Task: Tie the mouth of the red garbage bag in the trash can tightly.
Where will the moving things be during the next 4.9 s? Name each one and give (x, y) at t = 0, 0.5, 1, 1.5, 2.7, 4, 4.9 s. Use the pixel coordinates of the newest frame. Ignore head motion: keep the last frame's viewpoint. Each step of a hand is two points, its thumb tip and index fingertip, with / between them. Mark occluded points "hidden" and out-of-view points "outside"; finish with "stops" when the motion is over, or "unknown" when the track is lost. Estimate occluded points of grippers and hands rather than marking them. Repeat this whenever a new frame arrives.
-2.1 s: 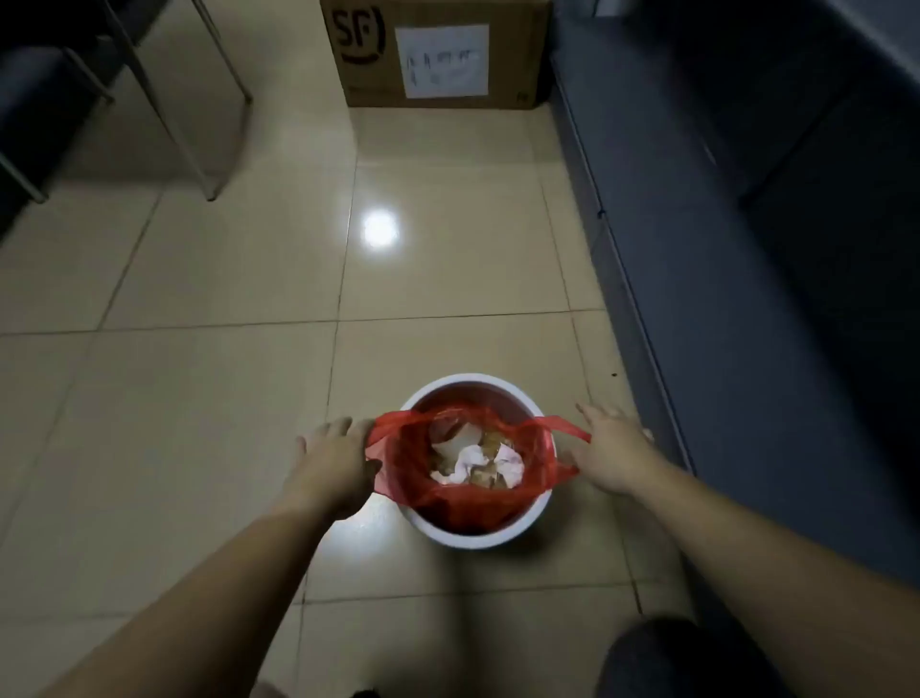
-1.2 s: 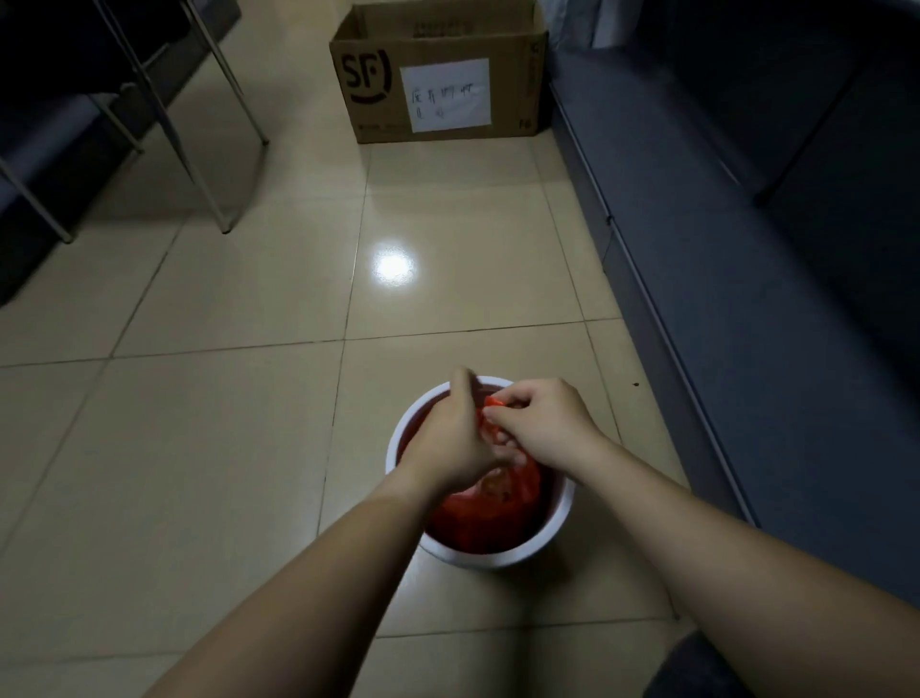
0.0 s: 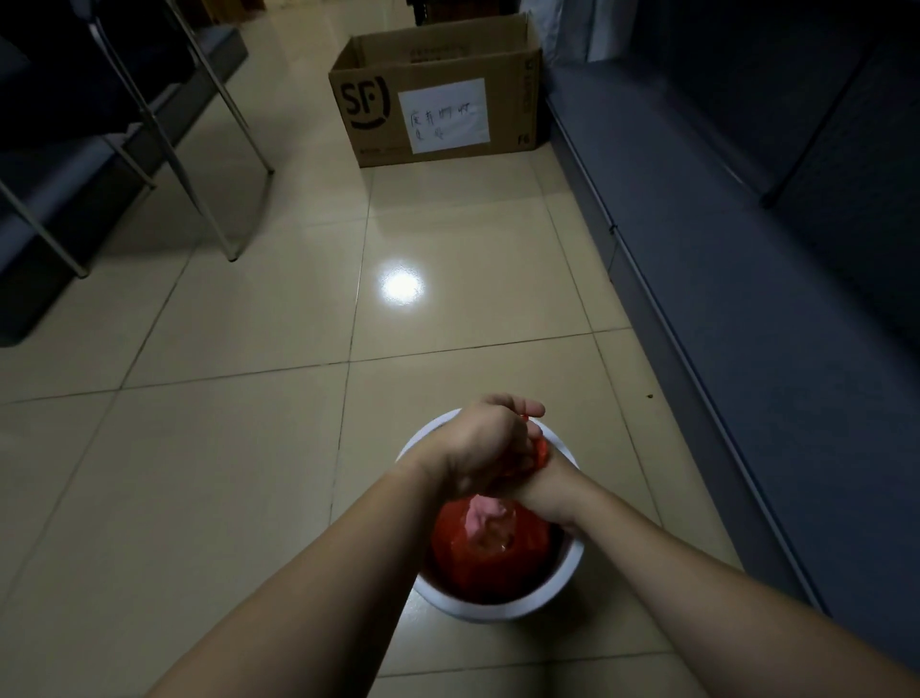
filled red garbage bag: (492, 540) (499, 536) (488, 521) (480, 528) (476, 532) (471, 513) (470, 539)
left hand: (509, 447)/(542, 421) (505, 500)/(493, 459) (471, 443)/(469, 474) (460, 456)/(466, 448) (469, 457)/(462, 470) (420, 474)/(422, 481) (473, 469)/(476, 460)
right hand: (492, 484)/(490, 447) (487, 451)/(481, 462) (514, 432)/(511, 464) (485, 452)/(457, 453) (483, 467)/(469, 478) (577, 482)/(592, 494) (463, 460)/(460, 459)

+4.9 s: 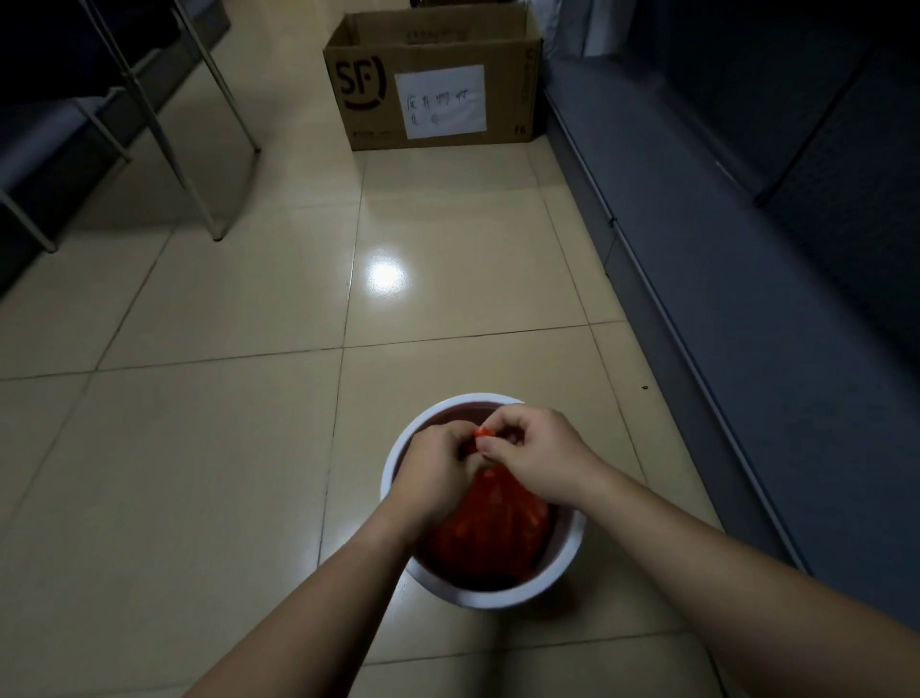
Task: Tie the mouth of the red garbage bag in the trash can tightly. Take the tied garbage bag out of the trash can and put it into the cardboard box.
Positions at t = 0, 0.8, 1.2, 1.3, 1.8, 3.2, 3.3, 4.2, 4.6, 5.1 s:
filled red garbage bag: (489, 521) (470, 504) (478, 499) (477, 494) (457, 380) hidden hidden outside outside outside
left hand: (490, 452)/(492, 443) (410, 567)/(400, 440) (423, 553)/(411, 430) (423, 554)/(414, 432) (414, 494)/(360, 338) unknown
right hand: (481, 442)/(479, 441) (480, 466)/(494, 487) (500, 462)/(499, 484) (503, 455)/(501, 472) (510, 280)/(482, 282) unknown

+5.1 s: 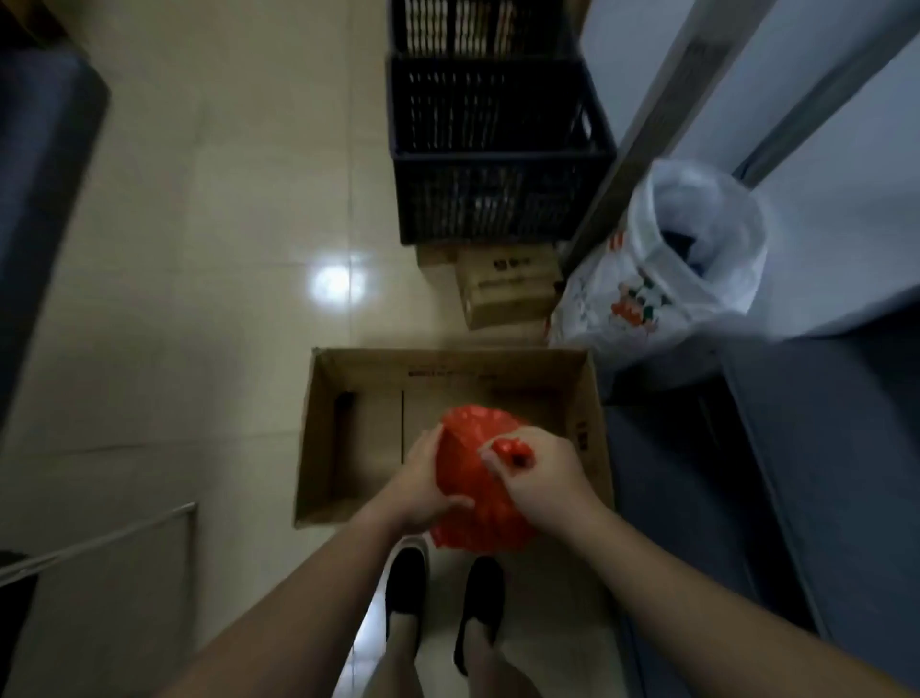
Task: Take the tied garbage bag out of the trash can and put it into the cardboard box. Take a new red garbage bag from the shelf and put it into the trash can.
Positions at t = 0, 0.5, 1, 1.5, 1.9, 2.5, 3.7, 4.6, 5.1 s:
filled red garbage bag: (477, 478) (453, 445) (461, 432) (553, 486) hidden hidden hidden hidden hidden
left hand: (490, 500)/(450, 416) (456, 461)/(437, 431) (470, 452)/(453, 421) (747, 478)/(753, 405) unknown
right hand: (484, 450)/(486, 448) (460, 444)/(457, 442) (465, 443)/(464, 435) (769, 468)/(780, 445) unknown

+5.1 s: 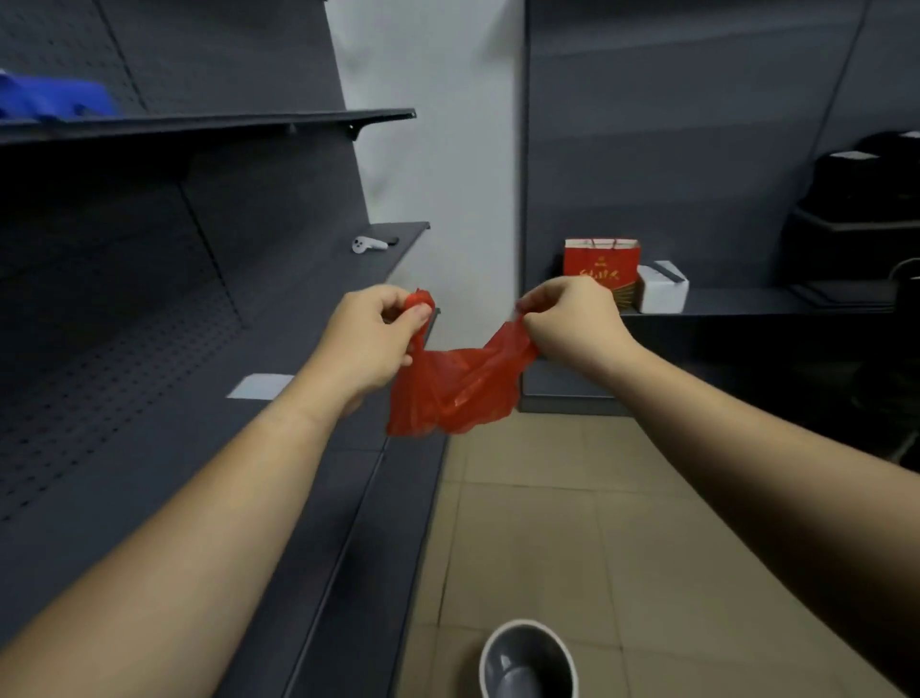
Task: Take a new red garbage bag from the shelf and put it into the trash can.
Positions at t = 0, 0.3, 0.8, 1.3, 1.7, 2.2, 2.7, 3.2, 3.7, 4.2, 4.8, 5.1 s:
empty red garbage bag: (457, 383) (512, 454) (540, 582) (540, 665) (537, 693) (536, 678) (543, 677) (542, 668) (544, 672) (544, 696) stops
left hand: (423, 306)/(430, 319) (475, 412)/(479, 421) (493, 536)/(495, 544) (495, 613)/(499, 621) (497, 634)/(497, 641) (500, 637)/(496, 614) (507, 676)/(513, 656) (494, 682)/(495, 671) outside outside (482, 694)/(483, 694) (484, 662)/(481, 660)
right hand: (535, 318)/(517, 305) (572, 420)/(555, 408) (574, 540)/(565, 529) (568, 616)/(566, 608) (561, 646)/(556, 636) (547, 653)/(555, 622) outside/(543, 679) outside/(557, 684) outside outside outside (580, 686)/(576, 681)

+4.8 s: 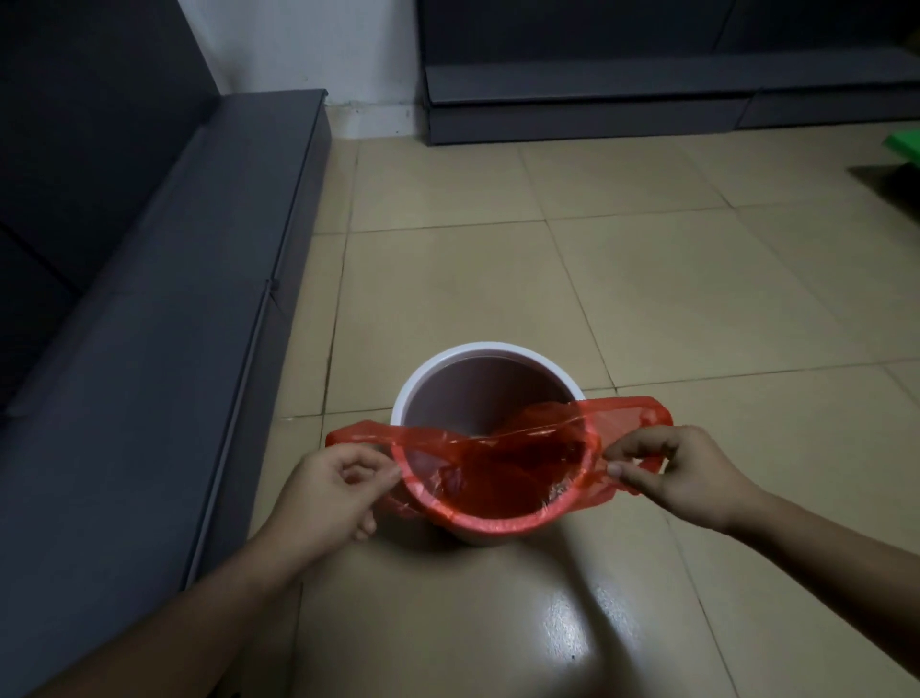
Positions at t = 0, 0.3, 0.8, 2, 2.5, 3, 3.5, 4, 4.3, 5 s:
empty red garbage bag: (499, 468) (500, 465) (504, 470) (499, 446) stops
left hand: (393, 472)/(395, 472) (391, 412)/(384, 414) (451, 424)/(443, 413) (426, 370)/(426, 364) (417, 367)/(421, 379) (412, 380)/(412, 382) (404, 397)/(408, 408) (390, 370)/(396, 367) (430, 363)/(423, 372) (390, 391)/(390, 396)
right hand: (609, 471)/(607, 466) (609, 408)/(597, 403) (584, 420)/(577, 401) (542, 351)/(542, 357) (527, 356)/(531, 364) (554, 364)/(555, 372) (568, 373)/(569, 391) (560, 338)/(558, 357) (526, 343)/(532, 360) (571, 361)/(573, 375)

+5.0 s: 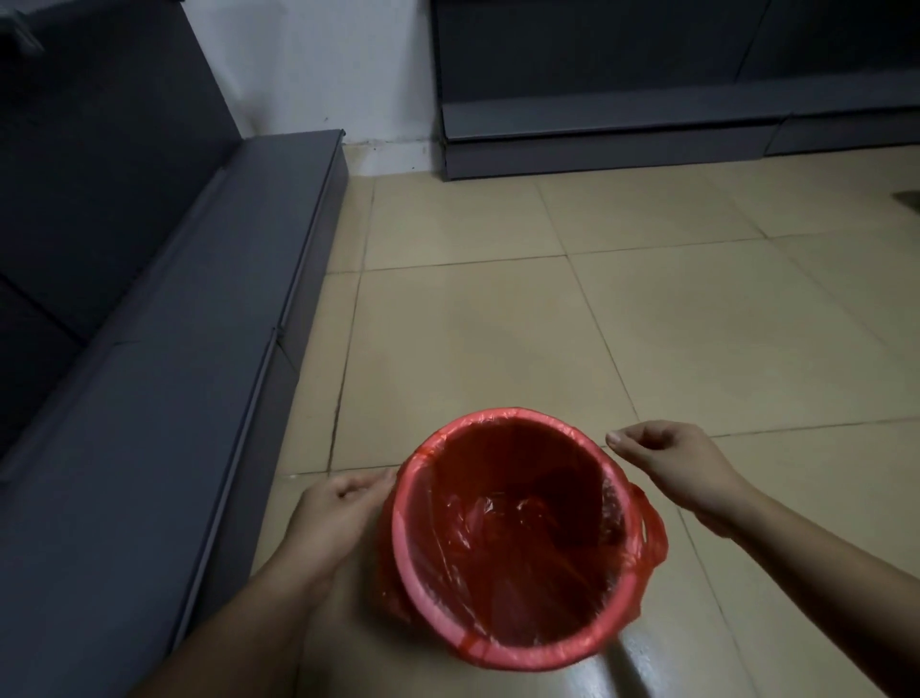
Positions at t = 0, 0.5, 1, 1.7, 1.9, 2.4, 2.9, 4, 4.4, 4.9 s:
empty red garbage bag: (517, 535) (514, 521) (506, 510) stops
left hand: (396, 472)/(397, 475) (401, 493)/(413, 501) (392, 504)/(398, 507) (405, 569)/(407, 580) (396, 572)/(403, 581) (441, 623)/(442, 614) (433, 607)/(444, 615) (365, 563)/(379, 569) (403, 486)/(413, 495) (383, 484)/(388, 478)
right hand: (607, 436)/(609, 451) (613, 477)/(607, 490) (618, 496)/(624, 531) (622, 530)/(629, 561) (621, 538)/(629, 576) (621, 573)/(609, 591) (581, 609)/(575, 623) (653, 561)/(648, 571) (609, 469)/(601, 480) (617, 443)/(605, 451)

